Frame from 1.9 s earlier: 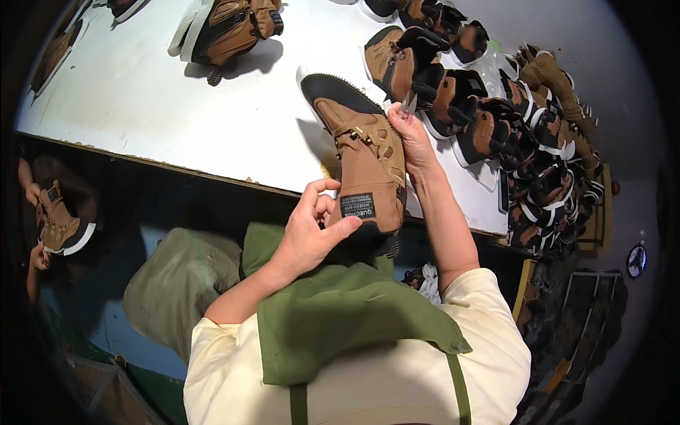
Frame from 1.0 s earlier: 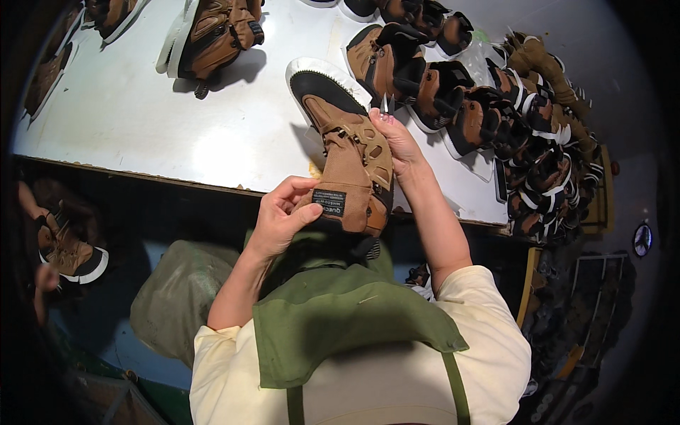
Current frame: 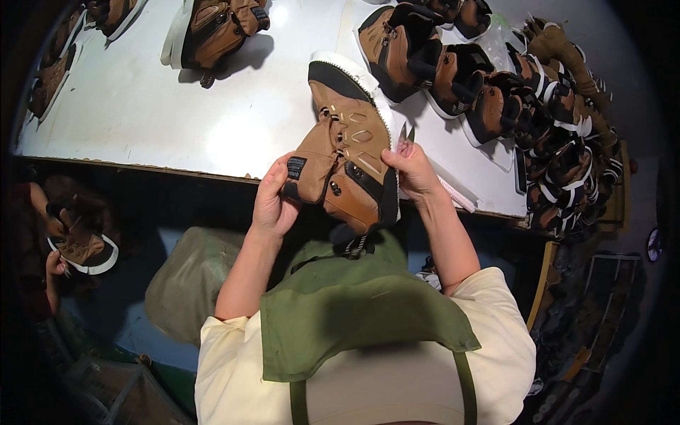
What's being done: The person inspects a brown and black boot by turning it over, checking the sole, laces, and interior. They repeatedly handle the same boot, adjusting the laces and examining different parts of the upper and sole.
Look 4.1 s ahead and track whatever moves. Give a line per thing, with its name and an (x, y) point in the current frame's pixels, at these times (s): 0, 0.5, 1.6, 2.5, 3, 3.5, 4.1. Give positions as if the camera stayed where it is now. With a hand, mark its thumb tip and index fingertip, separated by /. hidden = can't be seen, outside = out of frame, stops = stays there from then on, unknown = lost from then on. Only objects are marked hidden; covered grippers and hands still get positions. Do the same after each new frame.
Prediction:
brown and black boot: (351, 149) (351, 140) (341, 150) (337, 144) (337, 138) (332, 138) (328, 137)
small thread snips: (406, 139) (418, 134) (405, 106) (400, 105) (403, 104) (392, 99) (382, 113)
left hand: (281, 164)/(294, 150) (271, 160)/(290, 146) (263, 155)/(280, 148) (250, 154)/(272, 144) (250, 154)/(270, 140) (239, 155)/(254, 142) (281, 172)/(283, 153)
right hand: (382, 153)/(373, 137) (390, 139)/(380, 132) (382, 107)/(363, 112) (378, 105)/(362, 109) (383, 104)/(366, 107) (370, 98)/(354, 103) (357, 118)/(358, 127)

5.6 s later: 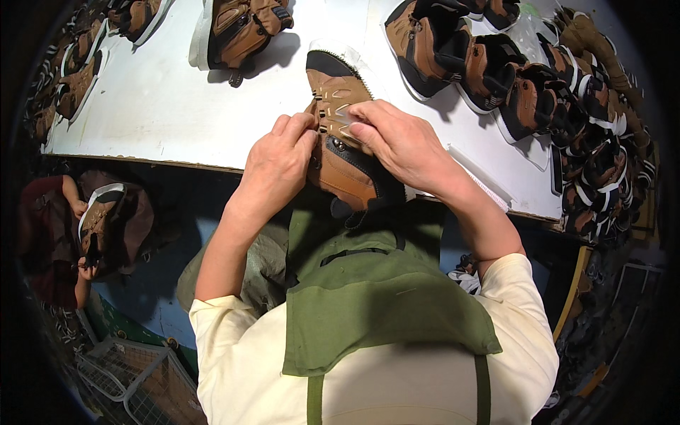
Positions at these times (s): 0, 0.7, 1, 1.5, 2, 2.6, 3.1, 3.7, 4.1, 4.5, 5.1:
brown and black boot: (344, 138) (343, 139) (342, 139) (342, 143) (343, 145) (349, 136) (343, 138) (347, 123) (342, 114) (353, 95) (374, 80)
small thread snips: (351, 119) (343, 126) (334, 136) (326, 138) (354, 110) (389, 76) (417, 155) (423, 124) (435, 130) (465, 109) (492, 107)
left hand: (304, 146)/(309, 136) (307, 147)/(310, 139) (309, 145)/(309, 140) (309, 143)/(310, 138) (307, 144)/(312, 136) (211, 173)/(219, 175) (335, 234)/(321, 193) (341, 196)/(320, 161) (328, 185)/(310, 138) (327, 171)/(317, 115) (365, 140)/(351, 94)
right hand: (355, 128)/(355, 116) (348, 132)/(352, 121) (341, 141)/(342, 127) (333, 141)/(340, 132) (332, 134)/(336, 130) (394, 86)/(390, 82) (397, 160)/(398, 162) (400, 145)/(400, 135) (407, 156)/(405, 129) (422, 127)/(418, 104) (462, 107)/(460, 100)

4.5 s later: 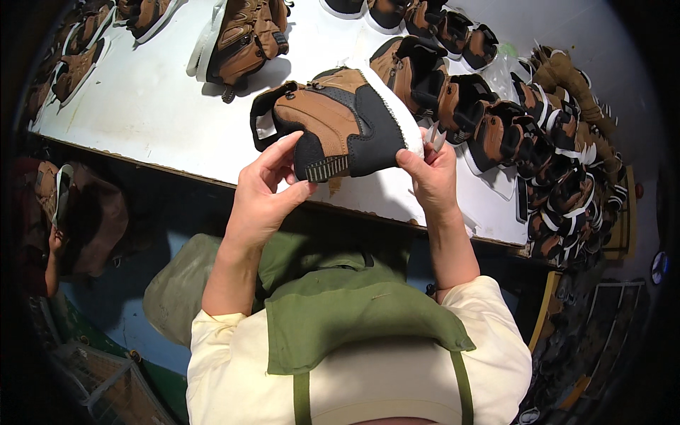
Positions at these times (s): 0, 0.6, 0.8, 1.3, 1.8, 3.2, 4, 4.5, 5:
brown and black boot: (338, 122) (358, 110) (370, 107) (363, 133) (327, 148) (330, 154) (331, 154) (332, 151) (336, 152)
small thread snips: (435, 139) (459, 139) (462, 141) (428, 174) (399, 187) (388, 175) (389, 176) (390, 187) (382, 169)
left hand: (310, 187)/(304, 137) (345, 163)/(337, 121) (369, 144)/(356, 101) (378, 145)/(367, 86) (345, 184)/(331, 174) (302, 198)/(319, 173) (309, 194)/(316, 168) (321, 177)/(317, 156) (337, 161)/(334, 143)
right hand: (396, 153)/(394, 134) (432, 138)/(431, 132) (451, 134)/(441, 135) (426, 161)/(421, 163) (389, 188)/(377, 190) (388, 172)/(367, 153) (376, 167)/(367, 152) (368, 180)/(361, 153) (367, 156)/(361, 139)

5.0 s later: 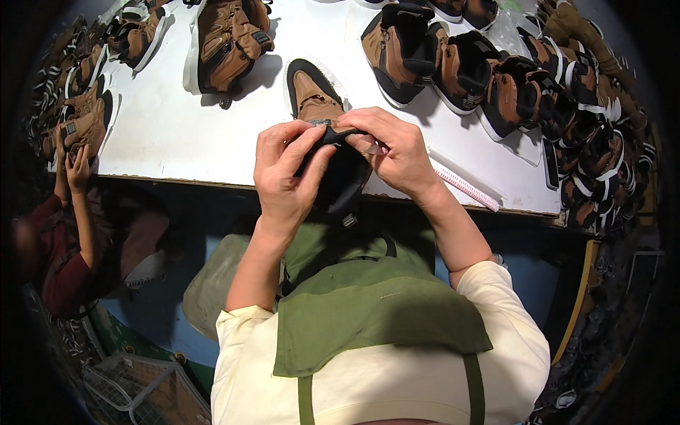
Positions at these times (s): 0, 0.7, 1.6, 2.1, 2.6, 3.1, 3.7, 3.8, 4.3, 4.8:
brown and black boot: (327, 138) (330, 139) (332, 148) (334, 151) (335, 150) (336, 152) (335, 153) (335, 151) (338, 149) (342, 152)
small thread snips: (376, 148) (368, 80) (361, 62) (375, 52) (361, 71) (360, 74) (361, 74) (361, 74) (363, 76) (369, 78)
left hand: (326, 148)/(317, 130) (306, 123)/(286, 85) (297, 75)/(310, 77) (299, 75)/(313, 81) (319, 106)/(308, 77) (321, 99)/(313, 91) (308, 95)/(311, 81) (308, 96)/(311, 81) (325, 95)/(313, 67) (331, 82)/(329, 66)
right hand: (359, 137)/(346, 120) (343, 89)/(343, 98) (331, 71)/(326, 67) (347, 50)/(349, 63) (332, 80)/(334, 89) (333, 82)/(332, 90) (337, 76)/(332, 87) (338, 75)/(332, 87) (344, 74)/(332, 84) (347, 78)/(339, 89)

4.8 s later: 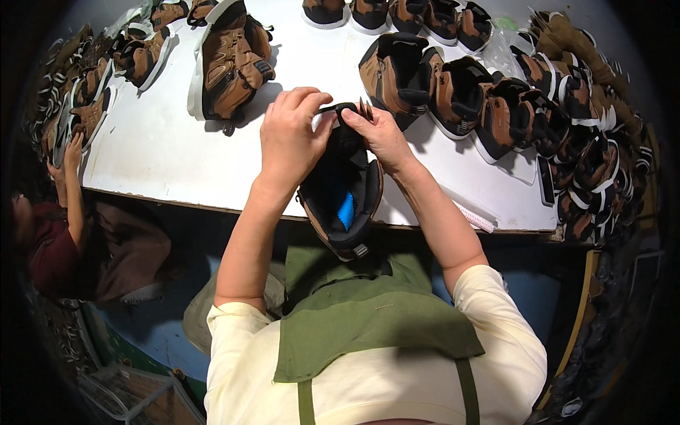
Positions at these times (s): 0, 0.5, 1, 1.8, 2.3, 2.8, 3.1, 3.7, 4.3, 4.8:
brown and black boot: (340, 183) (338, 180) (332, 181) (334, 183) (335, 183) (334, 182) (334, 182) (334, 181) (340, 173) (354, 180)
small thread snips: (365, 110) (365, 114) (372, 101) (345, 113) (344, 117) (341, 112) (340, 112) (364, 97) (373, 85) (430, 136)
left hand: (329, 115)/(327, 100) (333, 113)/(329, 103) (324, 110)/(321, 104) (322, 109)/(317, 105) (324, 109)/(319, 107) (324, 108)/(319, 106) (322, 105)/(317, 104) (272, 107)/(281, 105) (332, 222)/(297, 186) (369, 234)/(360, 219)
right hand: (345, 111)/(337, 121) (343, 113)/(338, 121) (373, 110)/(367, 97) (352, 128)/(356, 111) (353, 121)/(356, 115) (352, 119)/(355, 112) (352, 118)/(354, 111) (351, 102)/(364, 122) (364, 93)/(364, 102) (424, 132)/(408, 130)

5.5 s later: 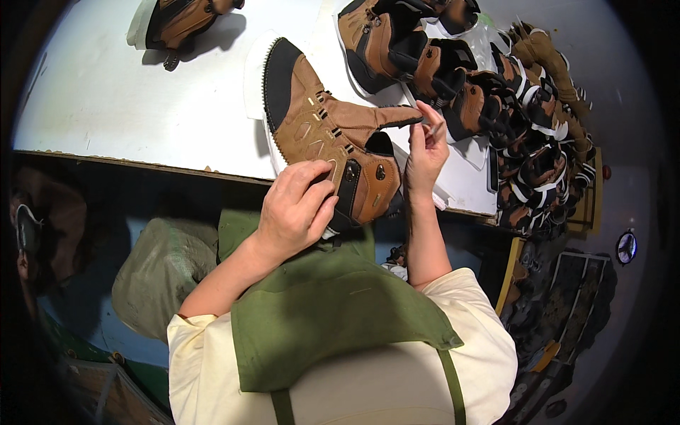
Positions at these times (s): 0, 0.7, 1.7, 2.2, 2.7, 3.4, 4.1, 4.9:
brown and black boot: (327, 136) (325, 136) (318, 132) (293, 139) (300, 137) (312, 151) (298, 151) (298, 151)
small thread snips: (430, 130) (423, 131) (411, 146) (366, 214) (382, 180) (401, 181) (348, 170) (339, 176)
left hand: (330, 198)/(329, 186) (393, 226)/(393, 207) (375, 210)/(368, 201) (334, 215)/(328, 216) (347, 207)/(344, 193) (282, 108)/(263, 100) (247, 120)/(258, 129) (255, 142)/(262, 129)
right hand: (411, 123)/(415, 102) (400, 124)/(404, 109) (390, 134)/(395, 121) (352, 188)/(351, 173) (370, 169)/(365, 153) (380, 171)/(386, 150) (349, 163)/(347, 144) (346, 170)/(338, 147)

